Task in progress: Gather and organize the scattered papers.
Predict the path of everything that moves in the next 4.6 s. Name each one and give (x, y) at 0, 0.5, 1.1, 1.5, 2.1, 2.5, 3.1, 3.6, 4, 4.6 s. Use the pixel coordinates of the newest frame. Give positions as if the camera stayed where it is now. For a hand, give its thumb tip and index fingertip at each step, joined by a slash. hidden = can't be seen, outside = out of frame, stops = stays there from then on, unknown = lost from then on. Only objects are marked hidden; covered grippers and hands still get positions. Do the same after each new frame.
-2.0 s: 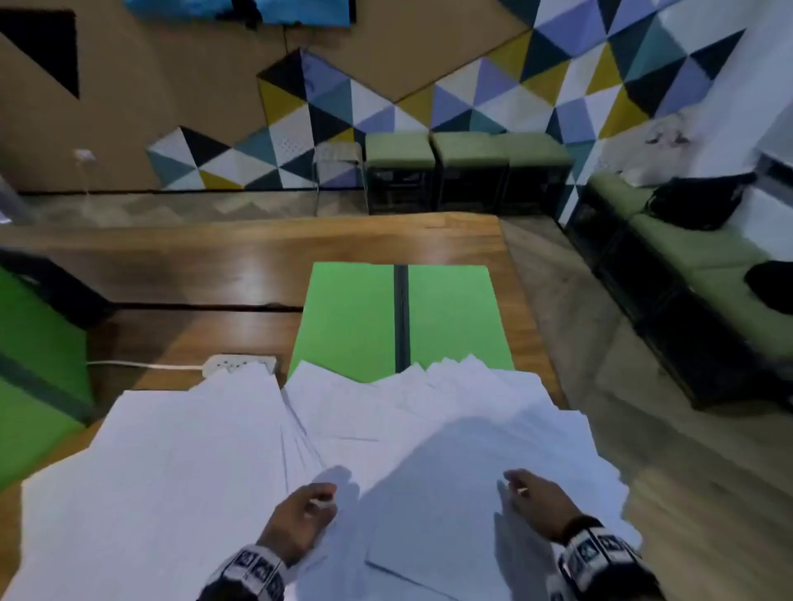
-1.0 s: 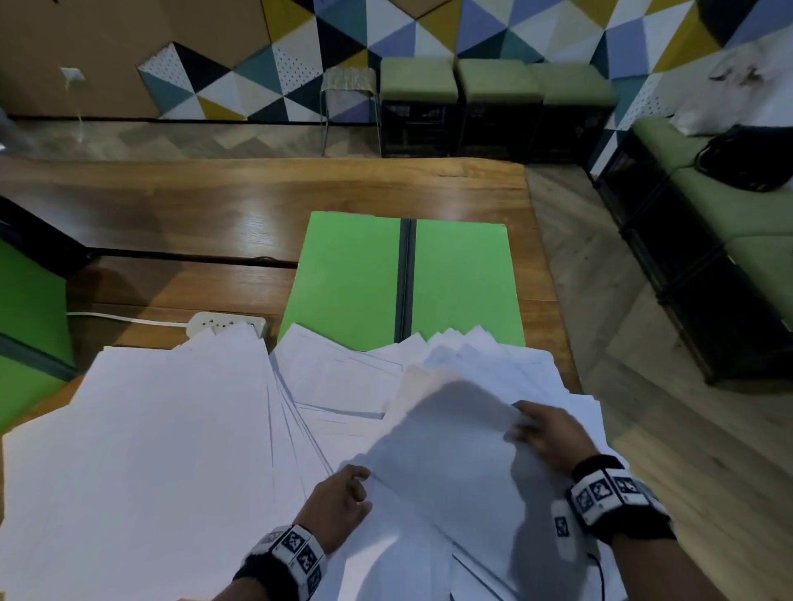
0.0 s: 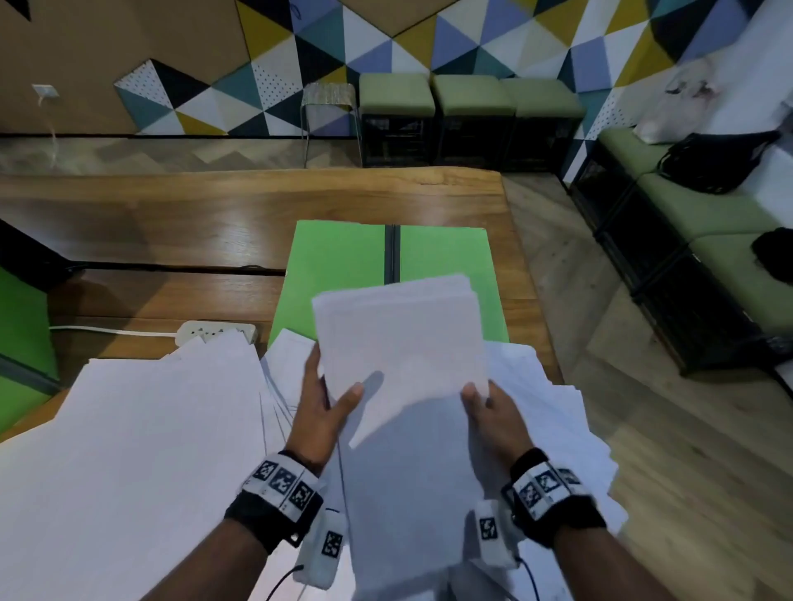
stack of white papers: (409, 427) (380, 468) (384, 476) (385, 475) (395, 481) (393, 478) (387, 469) (356, 471) (386, 461) (391, 455)
bunch of white paper sheets: hidden hidden hidden hidden (489, 452) (483, 451) (508, 404) (441, 438) hidden hidden
left hand: (366, 385)/(334, 341) (342, 399)/(316, 349) (355, 398)/(341, 381) (356, 431)/(346, 425) (348, 455)/(348, 447) (331, 453)/(339, 439) (327, 438)/(331, 428) (334, 425)/(341, 427) (339, 408)/(347, 414) (359, 362)/(348, 341)
right hand: (463, 385)/(458, 380) (425, 458)/(433, 414) (420, 424)/(447, 383) (410, 405)/(427, 414) (485, 446)/(507, 397) (488, 445)/(506, 410) (563, 372)/(562, 350) (492, 413)/(497, 397) (428, 438)/(454, 403) (442, 442)/(459, 396)

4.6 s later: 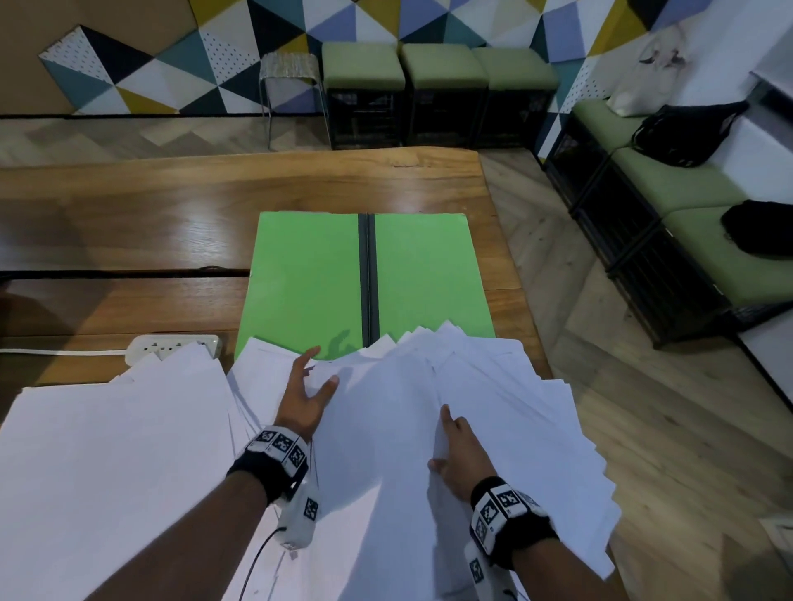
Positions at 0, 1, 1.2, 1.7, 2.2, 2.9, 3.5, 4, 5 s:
stack of white papers: (378, 471) (385, 471) (395, 476) (396, 486) (381, 506) (381, 501) (324, 503) (318, 503) (378, 487)
bunch of white paper sheets: hidden hidden hidden hidden (474, 452) (489, 438) (430, 427) (403, 469) (399, 465)
left hand: (337, 375)/(324, 351) (349, 394)/(330, 404) (356, 400)/(332, 408) (370, 465)/(360, 467) (315, 487)/(310, 482) (312, 484)/(307, 474) (319, 466)/(323, 474) (333, 465)/(299, 446) (306, 438)/(300, 420)
right hand: (431, 452)/(447, 401) (433, 418)/(449, 402) (450, 423)/(453, 420) (446, 436)/(443, 422) (502, 431)/(515, 398) (531, 389)/(520, 366) (473, 410)/(479, 395) (439, 437)/(442, 429) (425, 398)/(460, 354)

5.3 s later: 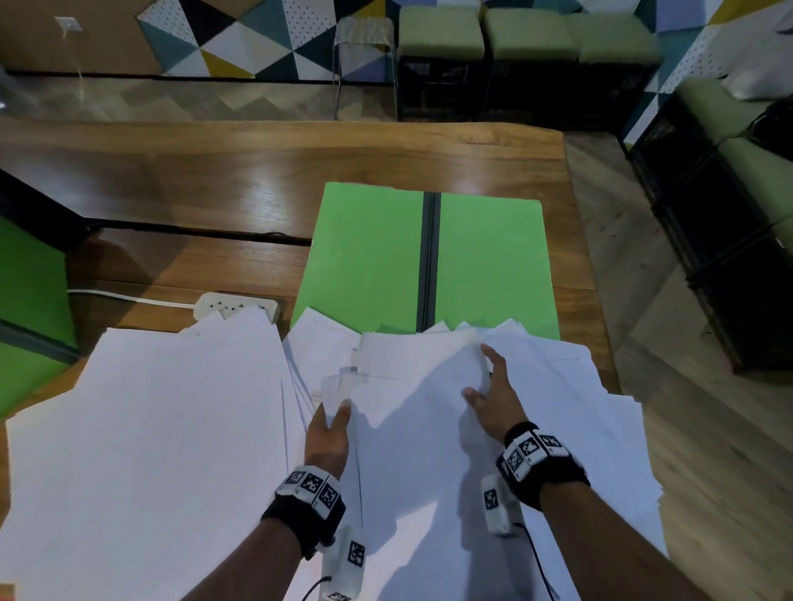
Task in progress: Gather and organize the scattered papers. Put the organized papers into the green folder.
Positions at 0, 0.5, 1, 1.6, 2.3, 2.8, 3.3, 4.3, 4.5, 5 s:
left hand: (346, 400)/(342, 394) (352, 398)/(346, 387) (350, 392)/(343, 385) (346, 393)/(325, 368) (337, 381)/(342, 371) (352, 387)/(318, 363) (359, 383)/(343, 364) (383, 379)/(366, 362) (393, 397)/(356, 375) (387, 410)/(370, 387)
right hand: (467, 390)/(483, 348) (445, 357)/(452, 320) (450, 357)/(432, 337) (437, 353)/(437, 349) (476, 435)/(477, 406) (465, 445)/(484, 412) (464, 414)/(462, 376) (435, 380)/(447, 363) (481, 376)/(497, 372) (488, 414)/(500, 416)

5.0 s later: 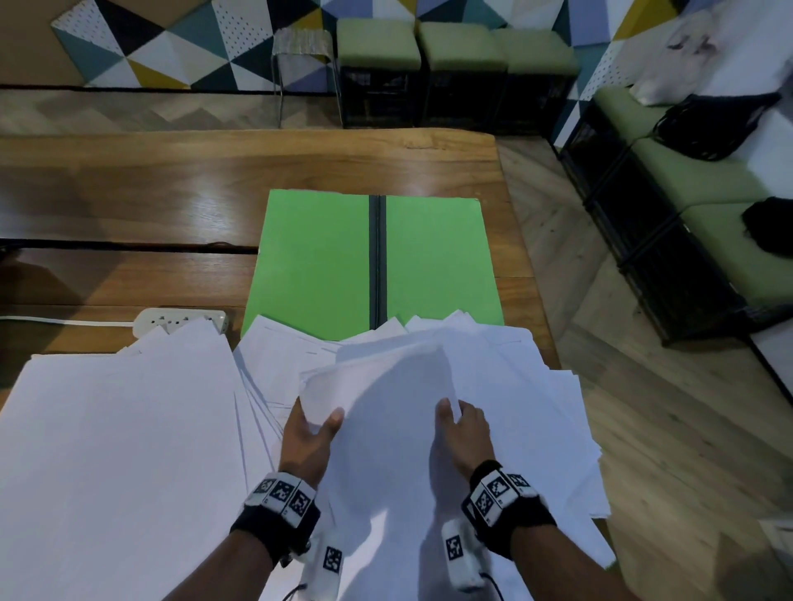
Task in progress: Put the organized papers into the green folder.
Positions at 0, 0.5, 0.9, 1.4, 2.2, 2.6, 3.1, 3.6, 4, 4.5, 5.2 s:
stack of white papers: (384, 465) (388, 469) (370, 480) (371, 485) (371, 488) (372, 490) (370, 495) (363, 488) (338, 495) (347, 514) (367, 485)
bunch of white paper sheets: hidden hidden (480, 425) (466, 435) (482, 448) (473, 449) (528, 412) (524, 358) (460, 446) (453, 451) hidden
left hand: (344, 407)/(327, 387) (347, 425)/(338, 425) (308, 435)/(300, 433) (309, 436)/(301, 435) (310, 437)/(300, 433) (312, 438)/(300, 430) (311, 437)/(298, 435) (310, 438)/(300, 439) (310, 434)/(302, 435) (315, 443)/(275, 421) (298, 437)/(273, 424)
right hand: (442, 400)/(455, 402) (428, 406)/(433, 413) (510, 402)/(529, 382) (491, 412)/(511, 393) (500, 453)/(540, 424) (502, 463)/(519, 440) (569, 366)/(569, 338) (588, 330)/(590, 308) (499, 418)/(502, 405) (496, 405)/(497, 392) (435, 427)/(438, 383)

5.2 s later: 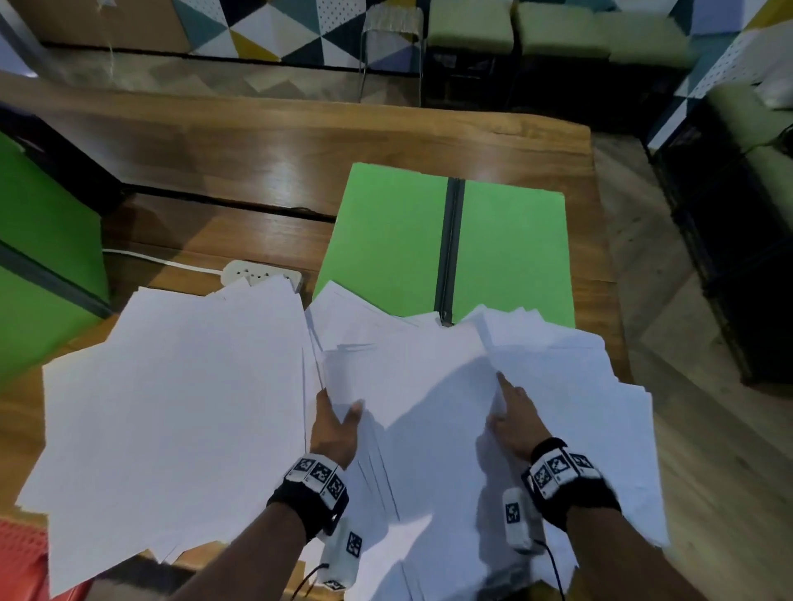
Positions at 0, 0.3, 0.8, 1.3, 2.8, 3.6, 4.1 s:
bunch of white paper sheets: hidden hidden hidden (546, 425) (536, 438) (561, 378) (440, 450)
left hand: (357, 400)/(334, 384) (352, 386)/(335, 383) (367, 396)/(330, 374) (366, 394)/(328, 361) (378, 413)/(348, 399) (375, 406)/(349, 396) (369, 400)/(333, 382)
right hand: (489, 417)/(498, 375) (472, 414)/(490, 393) (492, 418)/(494, 386) (474, 410)/(479, 382) (510, 394)/(509, 363) (626, 349)/(635, 328) (496, 439)/(491, 404)

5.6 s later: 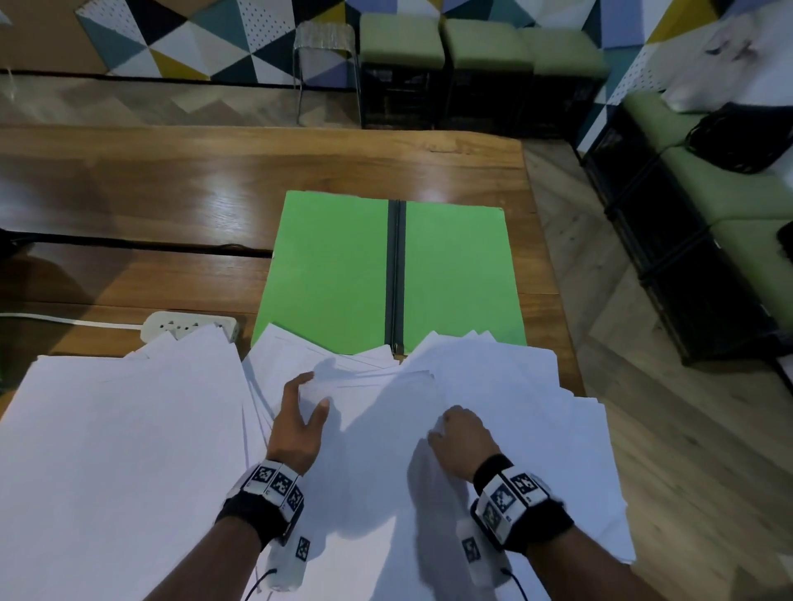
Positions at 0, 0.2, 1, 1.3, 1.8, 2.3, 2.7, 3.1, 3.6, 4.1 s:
stack of white papers: (372, 483) (375, 483) (409, 492) (384, 493) (381, 497) (385, 495) (381, 498) (385, 503) (372, 506) (368, 505)
bunch of white paper sheets: hidden hidden hidden (493, 441) (506, 440) (499, 434) (503, 446) (596, 390) (512, 445) (448, 464)
left hand: (328, 397)/(317, 372) (342, 392)/(325, 370) (373, 454)/(365, 441) (337, 450)/(330, 448) (328, 449)/(317, 444) stops
right hand: (434, 429)/(442, 431) (406, 398)/(412, 352) (476, 394)/(490, 358) (508, 420)/(529, 396) (558, 433)/(562, 416) (530, 443)/(570, 446) (544, 450)/(552, 443) (646, 379)/(655, 365) (539, 398)/(537, 364) (476, 411)/(492, 381)

